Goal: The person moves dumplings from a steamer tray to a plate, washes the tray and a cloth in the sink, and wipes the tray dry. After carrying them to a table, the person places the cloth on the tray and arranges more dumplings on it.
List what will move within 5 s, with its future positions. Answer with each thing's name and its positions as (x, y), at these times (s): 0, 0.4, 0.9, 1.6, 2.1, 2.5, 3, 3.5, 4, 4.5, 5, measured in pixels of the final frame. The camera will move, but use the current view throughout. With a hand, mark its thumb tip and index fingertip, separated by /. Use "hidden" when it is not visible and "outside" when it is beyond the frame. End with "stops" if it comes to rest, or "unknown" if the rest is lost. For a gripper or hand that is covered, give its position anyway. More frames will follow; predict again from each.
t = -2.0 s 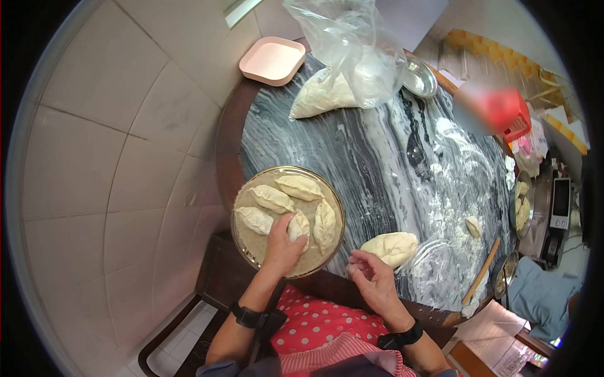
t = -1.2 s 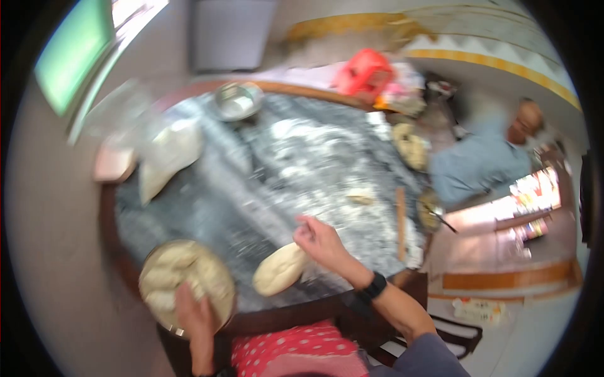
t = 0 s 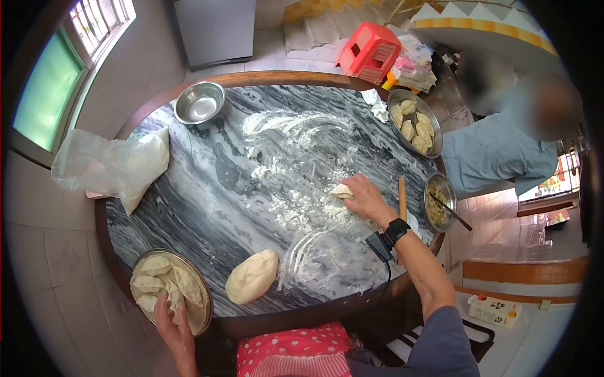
pleated dumpling: (343, 191) (358, 194) (347, 249) (351, 244) (343, 256) (334, 260) (317, 263) (215, 329) (167, 329) (169, 326) (173, 325)
left hand: (180, 309)/(167, 292) (297, 257)/(289, 240) (339, 222)/(335, 220) (339, 234)/(335, 222) (337, 249)/(322, 234) (324, 250)/(328, 242) (300, 265)/(299, 253) (197, 332)/(200, 320) (153, 331)/(154, 321) (159, 329)/(154, 320) (164, 329)/(153, 319)
right hand: (348, 200)/(344, 182) (363, 189)/(349, 191) (347, 256)/(342, 245) (358, 257)/(358, 230) (360, 272)/(358, 249) (421, 184)/(420, 174) (313, 283)/(308, 253) (219, 343)/(201, 327) (179, 336)/(163, 327) (182, 330)/(169, 322) (181, 312)/(161, 307)

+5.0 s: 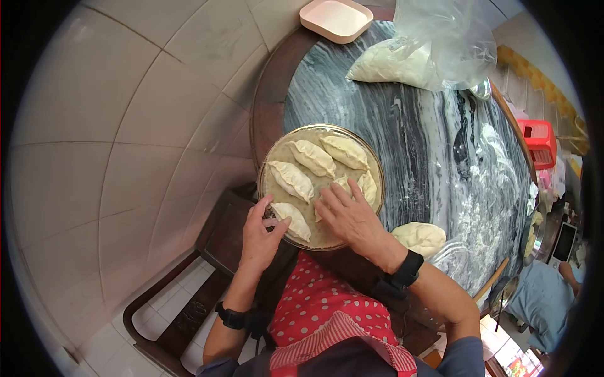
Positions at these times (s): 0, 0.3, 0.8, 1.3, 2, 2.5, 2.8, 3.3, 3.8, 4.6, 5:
pleated dumpling: (332, 195) (330, 200) (331, 206) (331, 213) stops
left hand: (286, 220)/(273, 196) (286, 218)/(273, 195) (286, 217)/(277, 198) (283, 214)/(281, 206) (274, 198)/(272, 184) (313, 174)/(321, 144) (303, 168)/(309, 140) (271, 171)/(275, 159) (263, 175)/(272, 168) (285, 159)/(290, 142) (287, 155)/(296, 135)
right hand: (337, 221)/(321, 199) (334, 217)/(322, 202) (331, 241)/(314, 225) (301, 233)/(295, 208) (334, 208)/(332, 177) (344, 163)/(346, 135) (345, 160)/(348, 134) (299, 200)/(300, 169) (299, 198)/(291, 174) (318, 170)/(318, 148) (321, 172)/(322, 148)

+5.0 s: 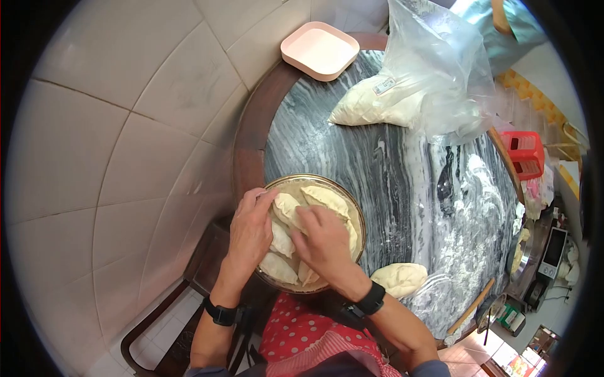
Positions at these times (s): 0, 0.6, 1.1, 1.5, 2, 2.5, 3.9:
pleated dumpling: (308, 271) (308, 271) (308, 271) (308, 271) (308, 271) (308, 271) (310, 257)
pleated dumpling: (351, 239) (351, 239) (351, 239) (350, 245) (350, 249) (342, 258) (341, 245)
left hand: (267, 213)/(276, 193) (288, 227)/(304, 210) (223, 233)/(219, 218) (244, 259)/(235, 244) (304, 285)/(309, 271) (331, 309)/(335, 291) (296, 304)/(302, 287)
right hand: (301, 229)/(302, 207) (343, 216)/(347, 193) (388, 245)/(393, 237) (338, 251)/(359, 230) (353, 244)/(362, 230) (345, 254)/(354, 237) (308, 269)/(313, 246)

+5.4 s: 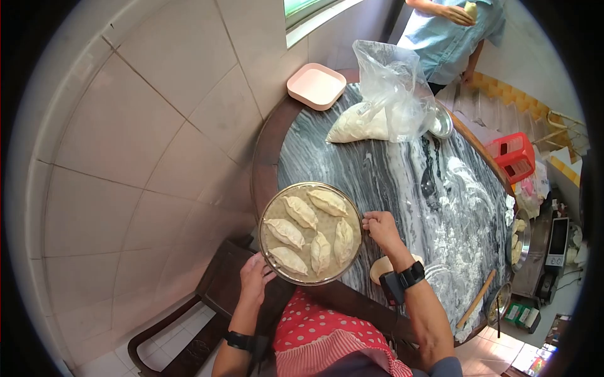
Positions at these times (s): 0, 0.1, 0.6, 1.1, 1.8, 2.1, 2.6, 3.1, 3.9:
round metal steamer tray: (311, 234) (310, 234) (309, 235) (310, 235) (312, 238) (320, 209) (360, 194) (380, 190) (381, 184)
beige steamer cloth: (311, 233) (310, 234) (309, 235) (310, 235) (313, 236) (323, 206) (369, 188) (386, 182) (385, 178)
pleated dumpling: (288, 260) (288, 262) (287, 263) (288, 264) (299, 268) (320, 247) (373, 236) (392, 232) (386, 230)
pleated dumpling: (320, 253) (319, 254) (319, 254) (321, 255) (331, 253) (349, 218) (403, 201) (419, 194) (413, 189)
pleated dumpling: (284, 233) (284, 234) (284, 234) (284, 236) (288, 239) (294, 217) (339, 204) (361, 196) (355, 197)
pleated dumpling: (300, 212) (299, 214) (299, 215) (300, 214) (298, 213) (294, 186) (334, 160) (353, 155) (351, 158)
pleated dumpling: (327, 202) (327, 204) (326, 203) (325, 203) (323, 198) (317, 158) (358, 129) (374, 124) (372, 126)
pleated dumpling: (343, 241) (343, 241) (343, 242) (343, 241) (350, 233) (364, 191) (420, 173) (436, 166) (433, 159)
left hand: (263, 257)/(267, 252) (262, 256)/(267, 253) (257, 245)/(268, 244) (265, 248)/(269, 243) (267, 246)/(282, 241) (274, 237)/(292, 224) (320, 237)/(337, 217) (341, 230)/(360, 210) (340, 227)/(357, 212)
right hand: (365, 220)/(363, 215) (365, 222)/(363, 217) (360, 255)/(357, 249) (370, 235)/(368, 228) (370, 225)/(367, 218) (389, 238)/(391, 230) (377, 271)/(379, 267) (396, 276)/(399, 267) (371, 273)/(376, 260)

